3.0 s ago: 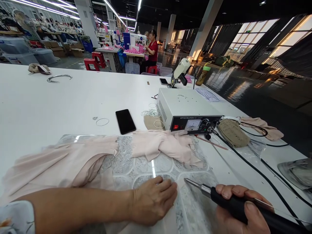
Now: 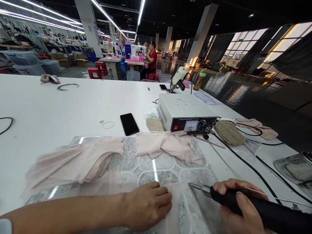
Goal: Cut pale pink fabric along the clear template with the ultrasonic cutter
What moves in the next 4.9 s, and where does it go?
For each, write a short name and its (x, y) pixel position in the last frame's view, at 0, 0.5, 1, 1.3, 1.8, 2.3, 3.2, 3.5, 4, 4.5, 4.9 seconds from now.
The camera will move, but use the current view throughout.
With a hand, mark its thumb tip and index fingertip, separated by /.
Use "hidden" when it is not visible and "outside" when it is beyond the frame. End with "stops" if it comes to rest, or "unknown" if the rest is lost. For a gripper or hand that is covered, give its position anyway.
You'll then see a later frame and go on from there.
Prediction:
black ultrasonic cutter with metal tip: (242, 203) (235, 204) (230, 200) (228, 198) (220, 198) (218, 199) (227, 206) (243, 213) outside outside outside
pale pink fabric piece: (161, 224) (161, 222) (161, 221) (160, 222) (160, 223) (159, 226) (159, 225) (164, 223) (165, 213) (157, 214) (156, 211)
left hand: (169, 214)/(168, 209) (170, 207)/(173, 199) (170, 207)/(174, 198) (170, 208)/(171, 202) (171, 210)/(170, 202) (166, 214)/(167, 206) (165, 208)/(167, 203) (170, 209)/(168, 208) (180, 206)/(179, 201) (185, 218)/(191, 217) (185, 211)/(189, 215)
right hand: (236, 190)/(236, 186) (235, 196)/(237, 193) (228, 191)/(230, 189) (225, 188)/(228, 189) (217, 187)/(219, 188) (215, 188)/(217, 188) (226, 194)/(228, 194) (239, 200)/(240, 197) (284, 233)/(274, 223) outside outside

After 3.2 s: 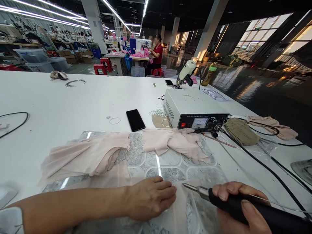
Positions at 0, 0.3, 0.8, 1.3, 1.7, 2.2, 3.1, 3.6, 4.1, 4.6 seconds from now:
black ultrasonic cutter with metal tip: (240, 207) (258, 215) outside outside outside outside outside outside outside outside
pale pink fabric piece: (166, 220) (171, 219) (171, 208) (164, 209) (162, 206) (162, 210) (163, 209) (164, 210) stops
left hand: (172, 204)/(174, 199) (177, 205)/(175, 204) (187, 203)/(186, 198) (192, 215)/(198, 214) (192, 208)/(196, 212) (191, 206)/(194, 211) (194, 215)/(195, 217) (195, 218)/(194, 216) stops
right hand: (240, 195)/(242, 195) (254, 202)/(254, 199) outside/(294, 229) outside outside outside outside outside outside outside

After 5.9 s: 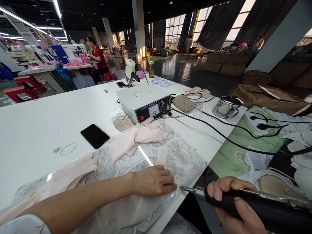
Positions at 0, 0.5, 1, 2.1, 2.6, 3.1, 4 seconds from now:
black ultrasonic cutter with metal tip: (240, 204) (243, 201) (245, 201) (247, 204) (241, 204) (232, 194) (228, 192)
pale pink fabric piece: (150, 202) (153, 197) (156, 196) (156, 197) (157, 198) (154, 199) (154, 199)
right hand: (239, 194)/(234, 189) (233, 189)/(230, 187) (234, 190)/(230, 186) (236, 194)/(231, 188) (229, 192)/(229, 191) (230, 185)/(229, 184) (219, 181)/(220, 185)

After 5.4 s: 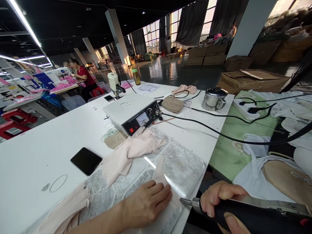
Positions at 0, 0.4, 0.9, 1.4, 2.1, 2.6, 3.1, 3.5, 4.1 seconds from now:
black ultrasonic cutter with metal tip: (235, 214) (233, 212) (211, 197) (209, 195) (231, 206) (216, 195) (210, 190) (210, 188) (207, 185)
pale pink fabric piece: (162, 218) (162, 218) (157, 224) (158, 224) (159, 217) (160, 213) stops
left hand: (166, 203)/(173, 195) (166, 204)/(172, 195) (166, 205)/(171, 197) (166, 204)/(171, 197) (163, 198)/(168, 191) stops
right hand: (223, 203)/(222, 201) (222, 202)/(221, 201) (205, 188)/(204, 185) (197, 185)/(202, 188) (221, 195)/(219, 195) (206, 185)/(207, 183) (203, 180)/(204, 178) (204, 180)/(205, 176) (195, 175)/(197, 176)

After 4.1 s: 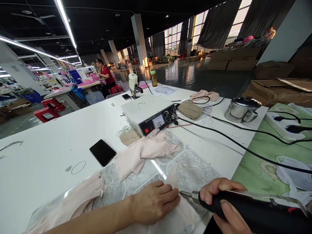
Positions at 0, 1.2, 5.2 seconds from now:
pale pink fabric piece: (170, 219) outside (165, 232)
left hand: (175, 205)/(180, 199) (168, 215)/(174, 207) (168, 214)/(171, 211)

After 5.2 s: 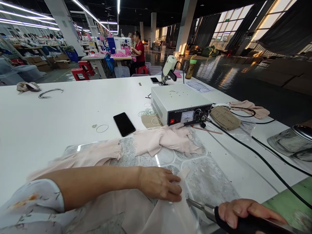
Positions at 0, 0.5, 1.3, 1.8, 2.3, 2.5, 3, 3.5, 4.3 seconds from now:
black ultrasonic cutter with metal tip: hidden hidden (241, 217) (241, 200) (239, 195) (240, 195) (244, 198) (240, 197) (243, 206)

